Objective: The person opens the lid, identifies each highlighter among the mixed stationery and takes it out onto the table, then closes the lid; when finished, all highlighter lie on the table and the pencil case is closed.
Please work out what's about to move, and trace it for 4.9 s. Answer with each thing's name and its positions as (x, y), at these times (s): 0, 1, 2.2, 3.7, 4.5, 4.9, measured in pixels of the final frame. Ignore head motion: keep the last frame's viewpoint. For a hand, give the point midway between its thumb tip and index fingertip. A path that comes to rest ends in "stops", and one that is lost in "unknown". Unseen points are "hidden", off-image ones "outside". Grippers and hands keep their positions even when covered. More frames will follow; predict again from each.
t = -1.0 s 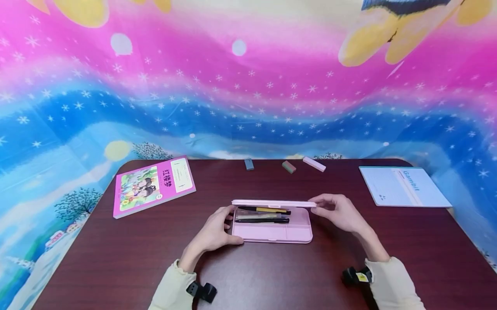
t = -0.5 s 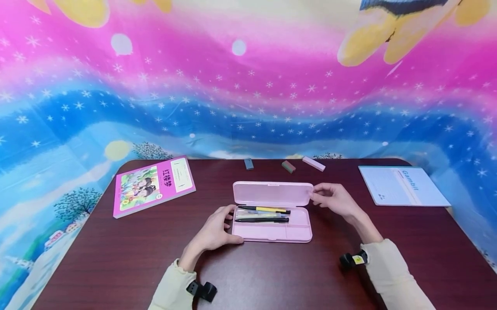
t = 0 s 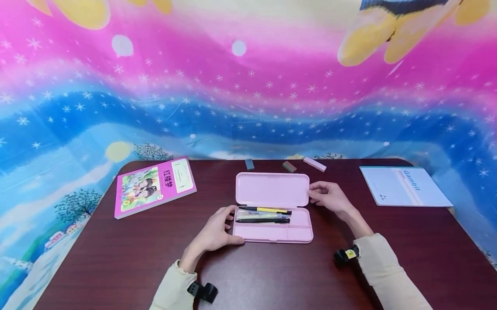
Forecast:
black pen: (263, 220) (263, 220) (263, 220) (262, 219) (271, 206) (284, 194)
right hand: (303, 191) (302, 189) (279, 213) (280, 219) (291, 203) (304, 193)

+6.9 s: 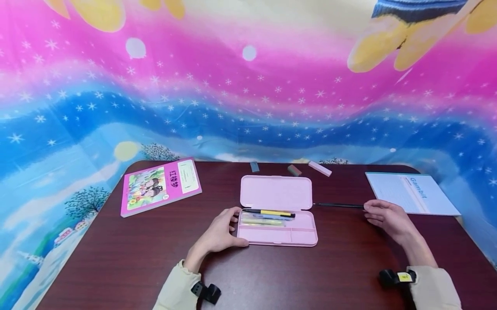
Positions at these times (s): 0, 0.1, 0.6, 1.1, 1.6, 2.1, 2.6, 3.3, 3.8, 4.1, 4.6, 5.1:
right hand: (360, 207) (361, 207) (353, 207) (351, 208) (353, 204) (325, 191) (296, 196) (282, 217) (280, 225) (280, 226) (281, 223) (282, 214)

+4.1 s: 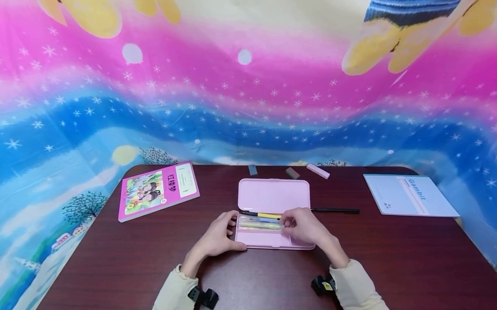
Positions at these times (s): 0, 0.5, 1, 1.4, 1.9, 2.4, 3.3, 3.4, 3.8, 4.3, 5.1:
pale yellow highlighter: (260, 225) (262, 224) (264, 220) (267, 218) (281, 200) (292, 195) (327, 206) (331, 208) (337, 214) stops
right hand: (278, 228) (278, 226) (280, 217) (282, 212) (297, 195) (310, 189) (346, 202) (349, 203) (356, 210) (355, 216) (353, 218)

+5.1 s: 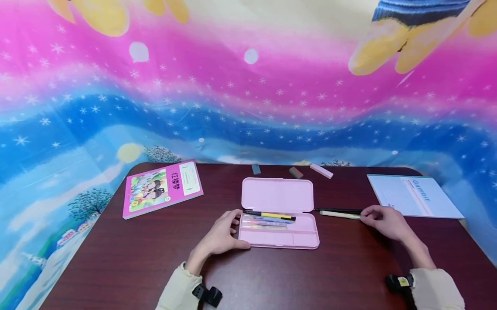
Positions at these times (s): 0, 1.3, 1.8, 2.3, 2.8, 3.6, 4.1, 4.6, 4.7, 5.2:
yellow and black pen: (270, 214) (270, 214) (270, 214) (270, 214) (271, 215) (271, 215) (270, 211) (280, 207) (283, 205) (295, 203)
right hand: (357, 218) (306, 193) (290, 212) (288, 216) (288, 220) (289, 216) (290, 207) (297, 198) (299, 196) (317, 194)

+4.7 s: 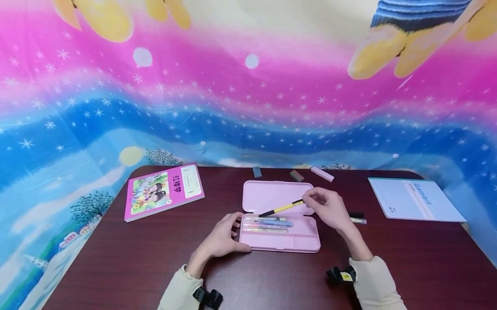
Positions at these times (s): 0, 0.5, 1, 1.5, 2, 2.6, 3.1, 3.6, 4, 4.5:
yellow and black pen: (283, 208) (295, 206) (331, 210) (346, 217) (350, 225) (345, 226) (344, 224) (348, 225) stops
right hand: (300, 199) (318, 197) (354, 203) (372, 213) (373, 223) (366, 228) (366, 226) (367, 218) (353, 202) (307, 214)

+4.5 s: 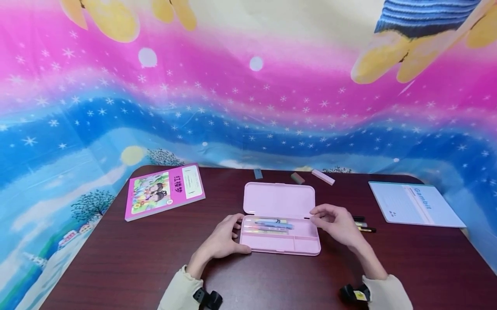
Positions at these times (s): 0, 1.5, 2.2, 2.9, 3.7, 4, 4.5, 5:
light blue pen: (274, 225) (275, 223) (276, 221) (274, 221) (284, 204) (289, 198) (307, 206) (333, 220)
right hand: (308, 216) (286, 227) (285, 228) (284, 224) (297, 208) (305, 201) (322, 210) (347, 220)

